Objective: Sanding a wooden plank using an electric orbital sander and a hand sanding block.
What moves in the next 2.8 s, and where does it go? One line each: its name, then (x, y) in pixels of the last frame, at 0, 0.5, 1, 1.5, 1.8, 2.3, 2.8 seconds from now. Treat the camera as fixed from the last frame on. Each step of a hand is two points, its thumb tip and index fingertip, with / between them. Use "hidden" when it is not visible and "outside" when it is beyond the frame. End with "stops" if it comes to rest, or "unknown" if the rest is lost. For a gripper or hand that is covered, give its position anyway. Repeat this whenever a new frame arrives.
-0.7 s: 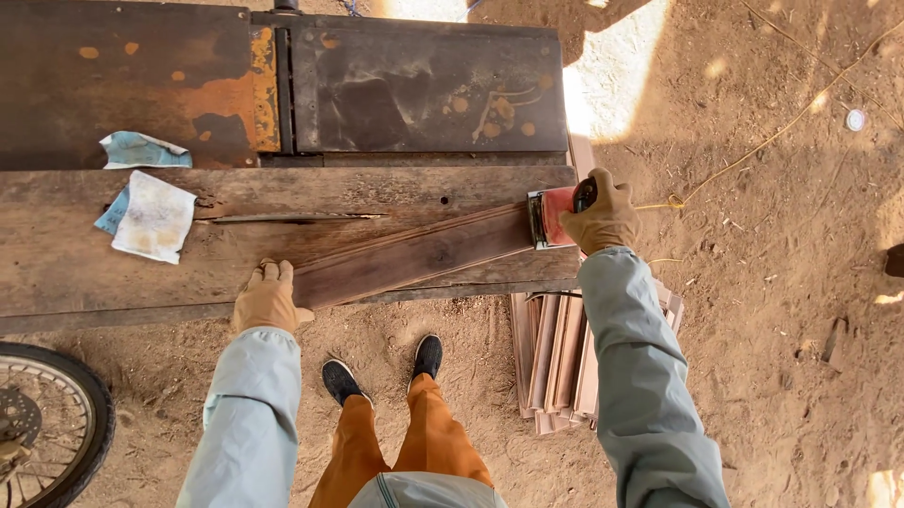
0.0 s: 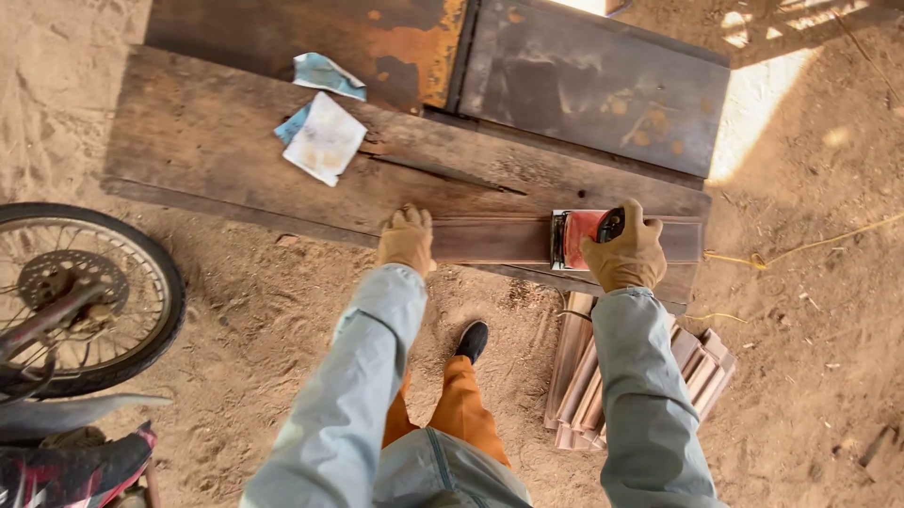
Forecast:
red electric orbital sander: (585, 238) (516, 236) (565, 234) (685, 255) (693, 261) (600, 250) (458, 241)
left hand: (435, 273)/(424, 204) (450, 243)/(453, 209) (434, 240)/(419, 209) (418, 280)/(409, 215) (419, 280)/(409, 215) (420, 276)/(411, 213) (407, 237)/(411, 212)
right hand: (589, 242)/(624, 204) (512, 237)/(543, 198) (567, 235)/(597, 200) (693, 257)/(732, 224) (699, 261)/(735, 232) (599, 250)/(634, 213) (453, 227)/(471, 212)

